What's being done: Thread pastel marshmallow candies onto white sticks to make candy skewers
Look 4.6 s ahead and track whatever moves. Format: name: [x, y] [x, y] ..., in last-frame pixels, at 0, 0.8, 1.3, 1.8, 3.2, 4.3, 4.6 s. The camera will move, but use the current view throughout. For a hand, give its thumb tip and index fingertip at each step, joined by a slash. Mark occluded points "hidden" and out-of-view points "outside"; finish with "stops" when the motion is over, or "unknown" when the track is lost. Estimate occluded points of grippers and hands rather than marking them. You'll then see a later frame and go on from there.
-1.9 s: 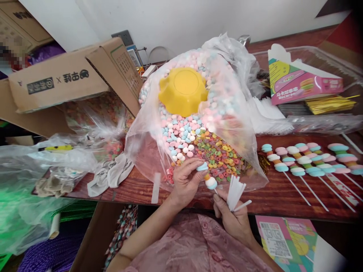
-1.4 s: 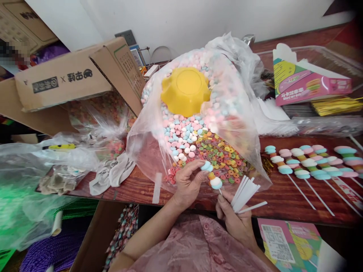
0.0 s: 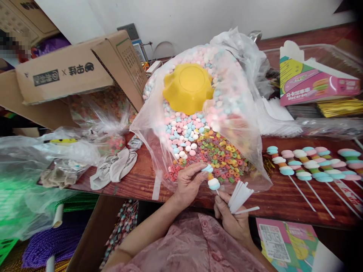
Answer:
bundle of white sticks: [240, 197] [246, 194] [247, 194] hidden [241, 198] [218, 196] [237, 193]
white stick with stacked candies: [214, 184] [226, 185] [228, 185] hidden [227, 188] [214, 187] [223, 188]
blue marshmallow: [207, 169] [220, 174] [225, 175] hidden [220, 178] [207, 180] [215, 180]
green candy ring: hidden hidden hidden hidden hidden [202, 176] [211, 177]
left hand: [209, 174]/[208, 167] [203, 167]/[200, 151] [228, 184]/[235, 176] [207, 146]/[212, 142] [193, 155]/[201, 156] [208, 180]/[205, 174] [216, 177]/[215, 169]
right hand: [216, 197]/[209, 189] [224, 195]/[219, 194] [226, 195]/[220, 200] unknown

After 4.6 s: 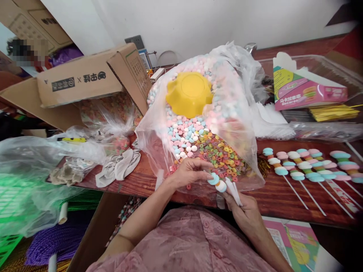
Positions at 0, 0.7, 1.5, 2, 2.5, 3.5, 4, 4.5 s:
bundle of white sticks: [234, 191] [232, 184] [235, 195] [252, 188] [242, 194] [236, 196] [226, 195] [224, 196]
white stick with stacked candies: [221, 186] [221, 178] [218, 188] [232, 181] [226, 186] [221, 186] [216, 186] [212, 187]
blue marshmallow: [214, 179] [215, 170] [213, 180] [229, 173] [221, 178] [215, 178] [209, 177] [206, 179]
green candy ring: [209, 175] [212, 165] [208, 176] [226, 167] [217, 172] [211, 173] [204, 171] [203, 173]
pale pink-white marshmallow: hidden hidden hidden hidden hidden [188, 150] [197, 164] [200, 168]
left hand: [213, 173]/[213, 168] [212, 160]/[210, 160] [212, 178]/[209, 176] [189, 149]/[186, 152] [188, 149]/[187, 152] [191, 150]/[191, 145] [200, 168]/[196, 159] [198, 172]/[204, 170]
right hand: [225, 196]/[218, 196] [225, 189]/[217, 185] [220, 196]/[216, 200] [228, 190]/[226, 192] [226, 194]/[231, 208] [224, 198]/[220, 202] [220, 197]/[220, 209] [220, 198]/[214, 203]

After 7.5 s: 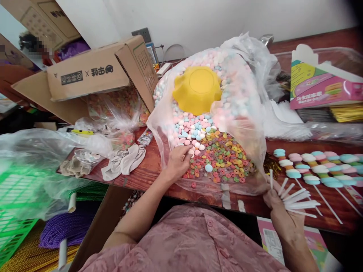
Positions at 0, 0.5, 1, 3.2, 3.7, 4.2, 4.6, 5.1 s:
bundle of white sticks: hidden hidden [290, 197] [251, 207] [233, 193] [233, 192] [232, 194] [238, 199]
single white stick: hidden hidden [255, 174] [238, 183] [219, 178] [223, 176] [220, 178] [223, 188]
blue and white marshmallow: [209, 168] [214, 171] [208, 166] [207, 165] [208, 166] [211, 161] [209, 164] [214, 169]
left hand: [193, 156]/[197, 152] [211, 171]/[217, 172] [202, 180]/[211, 182] [207, 167]/[209, 158] [211, 170]/[210, 164] [215, 165]/[213, 161] [213, 167]/[213, 162] [210, 178]/[222, 176]

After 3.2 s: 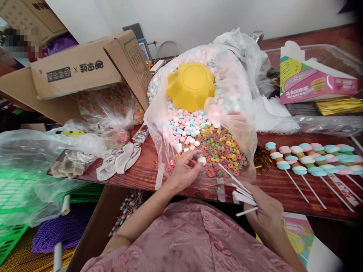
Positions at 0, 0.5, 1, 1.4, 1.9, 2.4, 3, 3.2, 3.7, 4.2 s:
bundle of white sticks: [244, 198] [227, 187] [227, 185] [226, 187] [232, 192] [278, 189] [250, 183] [242, 179] [240, 180] [232, 182]
single white stick: [231, 176] [214, 172] [217, 170] [214, 173] [218, 181] [247, 170] [227, 168] [222, 166] [223, 169] [220, 169]
blue and white marshmallow: [201, 160] [202, 161] [205, 156] [203, 159] [208, 164] [250, 176] [230, 173] [225, 170] [226, 172] [222, 170]
left hand: [202, 162]/[203, 153] [205, 164]/[204, 159] [209, 160]/[207, 155] [207, 162]/[207, 157] [205, 172]/[215, 170] [207, 167]/[215, 160] [205, 147]/[205, 149] [201, 151]/[200, 154] [204, 152]/[203, 154] [218, 159]/[210, 157]
right hand: [246, 195]/[237, 185] [233, 197]/[220, 184] [234, 195]/[219, 182] [233, 198]/[219, 184] [225, 196]/[216, 186] [248, 188]/[249, 184] [234, 185]/[229, 179] [231, 181]/[225, 175] [232, 184]/[225, 177] [233, 185]/[220, 176]

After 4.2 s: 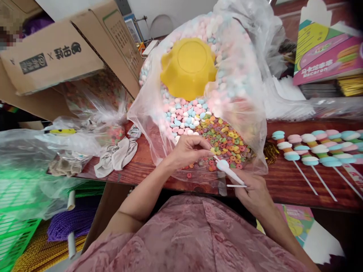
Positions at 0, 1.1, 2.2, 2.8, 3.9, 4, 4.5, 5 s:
bundle of white sticks: [234, 177] [252, 175] [258, 179] [260, 179] [246, 185] [234, 184] [242, 183] [259, 184]
single white stick: [221, 163] [231, 164] [233, 166] [234, 166] [224, 171] [215, 171] [220, 170] [238, 168]
blue and white marshmallow: [223, 165] [235, 169] [238, 170] [239, 171] [228, 175] [220, 175] [225, 174] [242, 172]
yellow candy ring: [212, 153] [231, 165] [234, 166] [234, 167] [224, 171] [216, 172] [220, 170] [238, 168]
left hand: [219, 156]/[210, 153] [203, 160]/[204, 160] [184, 152]/[189, 153] [183, 158]/[187, 162] [201, 161]/[200, 157] [203, 164]/[202, 160] [198, 157]/[198, 160] [193, 151]/[192, 148]
right hand: [235, 180]/[221, 171] [240, 180]/[234, 175] [242, 181]/[236, 175] [242, 181]/[237, 174] [236, 188]/[228, 179] [232, 188]/[221, 179] [232, 187]/[223, 178] [247, 185]/[241, 174]

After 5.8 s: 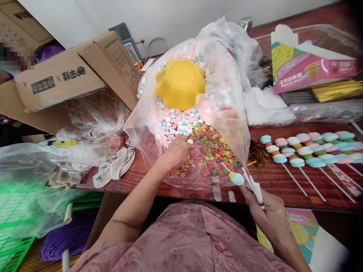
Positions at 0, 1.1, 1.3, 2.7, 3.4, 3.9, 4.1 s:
bundle of white sticks: [255, 190] [247, 187] [241, 183] [235, 181] [241, 185] [253, 183] [254, 183]
single white stick: [233, 175] [227, 175] [223, 171] [216, 173] [221, 177] [232, 173] [231, 174]
blue and white marshmallow: [237, 179] [232, 178] [227, 175] [219, 176] [225, 183] [235, 179] [235, 179]
yellow candy ring: [233, 175] [227, 175] [223, 171] [215, 172] [225, 174] [232, 175] [232, 175]
reddish candy ring: hidden hidden hidden [207, 169] [218, 178] [232, 172] [231, 172]
left hand: [188, 149]/[191, 152] [195, 150]/[199, 153] [195, 153]/[200, 152] [208, 168]/[207, 170] [226, 184]/[227, 182] [169, 140]/[170, 139] [171, 138]/[172, 139]
right hand: [243, 191]/[236, 182] [238, 191]/[229, 181] [235, 189]/[226, 179] [225, 187]/[219, 181] [224, 189]/[222, 196] [234, 186]/[231, 183] [234, 187]/[231, 185]

